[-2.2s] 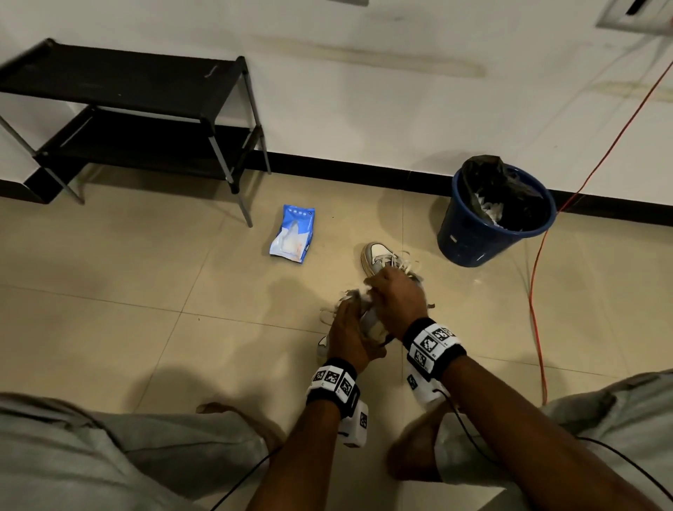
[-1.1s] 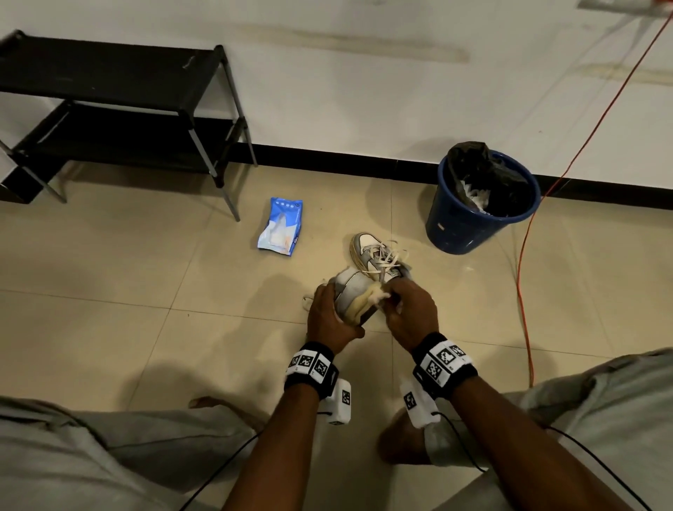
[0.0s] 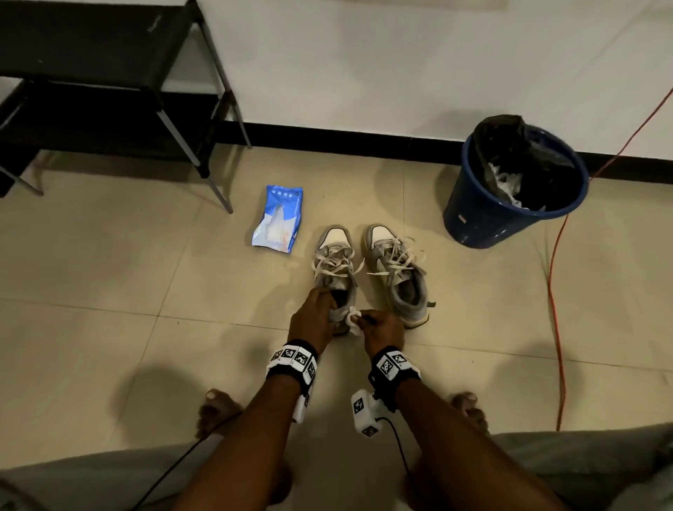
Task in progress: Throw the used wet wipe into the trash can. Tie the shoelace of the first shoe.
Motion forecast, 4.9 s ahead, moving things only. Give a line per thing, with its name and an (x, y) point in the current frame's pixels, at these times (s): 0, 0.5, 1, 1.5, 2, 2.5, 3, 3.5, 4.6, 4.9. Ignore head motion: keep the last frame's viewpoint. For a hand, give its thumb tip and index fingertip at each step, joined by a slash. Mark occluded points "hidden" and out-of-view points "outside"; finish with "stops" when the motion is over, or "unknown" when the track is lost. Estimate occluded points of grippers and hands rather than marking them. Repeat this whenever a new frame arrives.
grey and white sneaker: (397, 273) (397, 273) (419, 273) (403, 265) (399, 332) (395, 348) (395, 343) (396, 345) (394, 342) (397, 337)
white wet wipe: (353, 319) (434, 262) (533, 163) hidden hidden hidden hidden hidden hidden hidden
left hand: (335, 329)/(333, 304) (380, 324)/(379, 303) (415, 270)/(416, 260) (402, 280)/(380, 261) (385, 359)/(380, 328) (375, 327)/(373, 325) (377, 328)/(374, 327) (381, 333)/(362, 338) (380, 331)/(381, 327) (357, 326)/(355, 321)
right hand: (351, 317)/(354, 316) (442, 262)/(445, 256) (568, 153)/(564, 138) (415, 280)/(419, 276) (412, 358)/(407, 355) (420, 330)/(418, 332) (430, 336)/(426, 328) (423, 341)/(431, 335) (406, 336)/(410, 338) (425, 329)/(427, 330)

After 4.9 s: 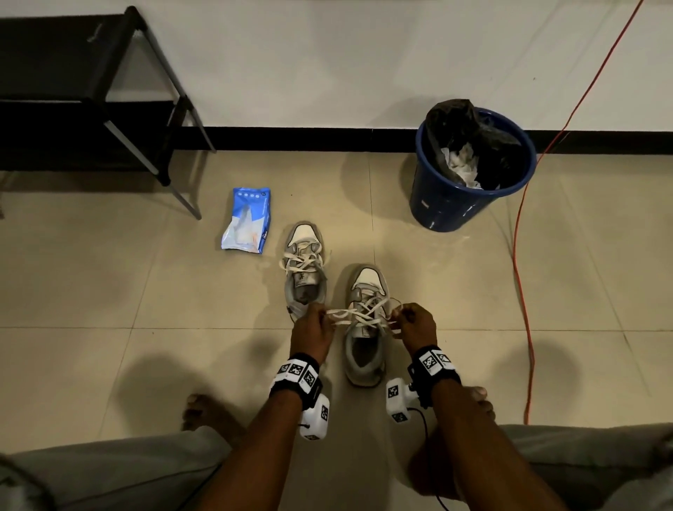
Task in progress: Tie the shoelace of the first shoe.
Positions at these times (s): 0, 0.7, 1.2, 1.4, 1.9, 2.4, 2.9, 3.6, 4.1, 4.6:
left hand: (328, 317)/(326, 312) (344, 311)/(341, 315) (355, 317)/(352, 313) (347, 315)/(344, 315) (348, 327)/(339, 330) (354, 332)/(350, 329) (352, 330)/(353, 328) (341, 332)/(342, 329) (333, 331)/(331, 330) (327, 330)/(327, 330)
right hand: (394, 313)/(396, 314) (380, 318)/(382, 318) (378, 315)/(381, 316) (377, 313)/(380, 318) (385, 332)/(382, 325) (370, 328)/(366, 325) (379, 317)/(377, 315) (369, 331)/(370, 328) (397, 321)/(393, 315) (369, 330)/(370, 322)

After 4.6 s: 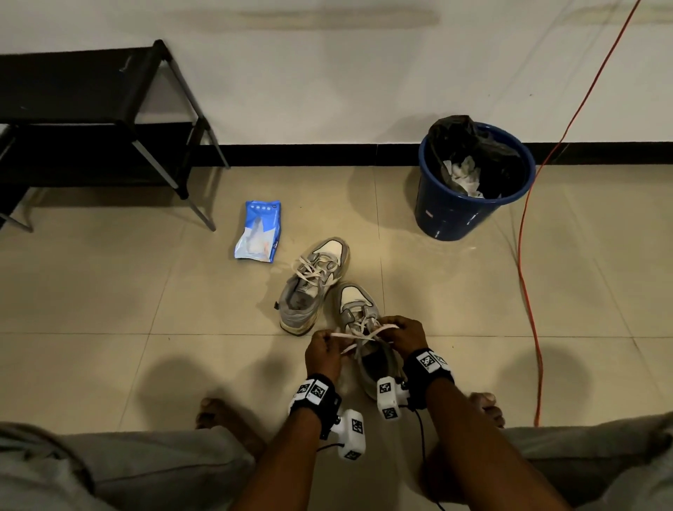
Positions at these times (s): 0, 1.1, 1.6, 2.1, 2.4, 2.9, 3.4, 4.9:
grey and white sneaker: (366, 337) (366, 333) (363, 332) (362, 335) (363, 335) (363, 332) (365, 332) (365, 319)
left hand: (337, 335)/(336, 335) (353, 334)/(349, 338) (347, 330)/(344, 339) (302, 338)/(304, 337) (307, 344)/(282, 346) (347, 335)/(346, 341) (307, 339)/(316, 336) (373, 336)/(372, 331)
right hand: (377, 335)/(378, 326) (379, 331)/(382, 328) (385, 326)/(386, 328) (425, 319)/(422, 322) (417, 318)/(443, 320) (384, 327)/(386, 343) (418, 326)/(412, 325) (376, 305)/(373, 304)

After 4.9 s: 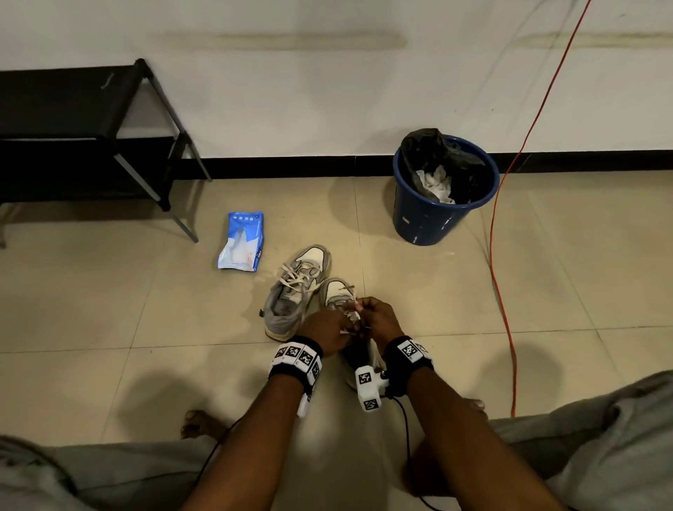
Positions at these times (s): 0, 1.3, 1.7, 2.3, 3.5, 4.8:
grey and white sneaker: (347, 321) (349, 330) (348, 326) (343, 326) (342, 329) (337, 342)
left hand: (355, 338)/(354, 333) (305, 294)/(305, 286) (295, 306)/(303, 327) (320, 333)/(320, 331) (307, 330)/(312, 327) (334, 335)/(342, 343)
right hand: (357, 307)/(354, 307) (373, 309)/(371, 307) (380, 315)/(388, 312) (356, 321)/(357, 317) (369, 322)/(366, 320) (354, 344)/(360, 346)

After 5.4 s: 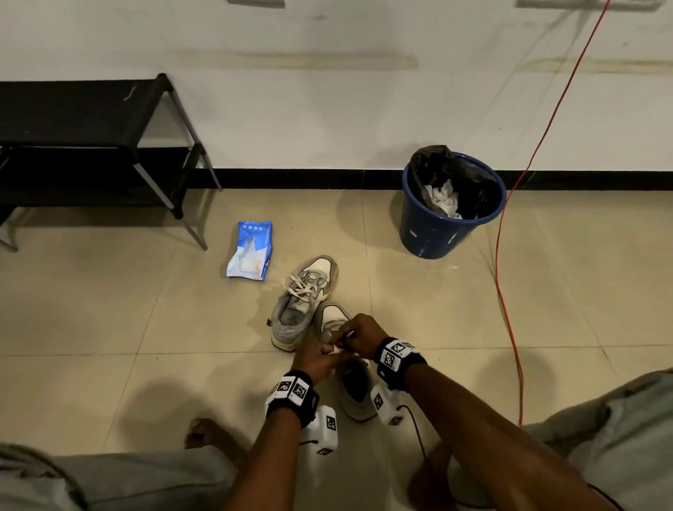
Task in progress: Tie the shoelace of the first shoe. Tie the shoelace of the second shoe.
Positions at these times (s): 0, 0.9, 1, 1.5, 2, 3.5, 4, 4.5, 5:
grey and white sneaker: (346, 360) (347, 359) (347, 358) (346, 355) (351, 357) (351, 356) (352, 354) (375, 307) (379, 308)
left hand: (352, 354)/(344, 360) (340, 346)/(333, 347) (340, 344)/(334, 346) (336, 349)/(329, 357) (343, 354)/(345, 359) (339, 363)/(331, 370) (352, 370)/(338, 373) (364, 316)/(359, 311) (291, 311)/(283, 302)
right hand: (345, 347)/(335, 345) (343, 337)/(341, 336) (343, 337)/(340, 337) (359, 341)/(351, 339) (353, 366)/(352, 362) (380, 342)/(373, 344) (367, 364)/(373, 358) (386, 317)/(388, 324) (298, 318)/(312, 317)

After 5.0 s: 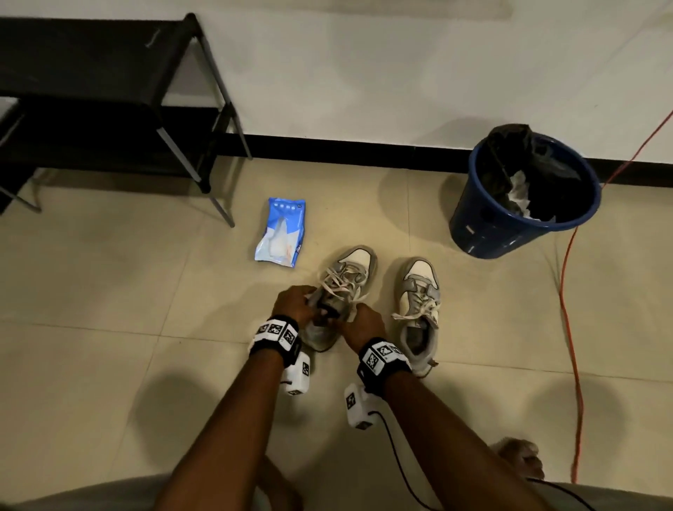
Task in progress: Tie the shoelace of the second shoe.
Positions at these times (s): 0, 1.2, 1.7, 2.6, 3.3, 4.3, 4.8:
grey and white sneaker: (340, 293) (364, 383) stops
left hand: (324, 309)/(315, 296) (343, 370)/(350, 362) (337, 365)/(342, 379) (336, 370)/(338, 367) (334, 368)/(328, 381) (349, 384)/(340, 376) (351, 375)/(335, 365)
right hand: (332, 319)/(347, 318) (381, 353)/(382, 353) (379, 343)/(380, 346) (375, 354)/(376, 353) (378, 363)/(377, 362) (374, 372)/(374, 362) (380, 368)/(383, 361)

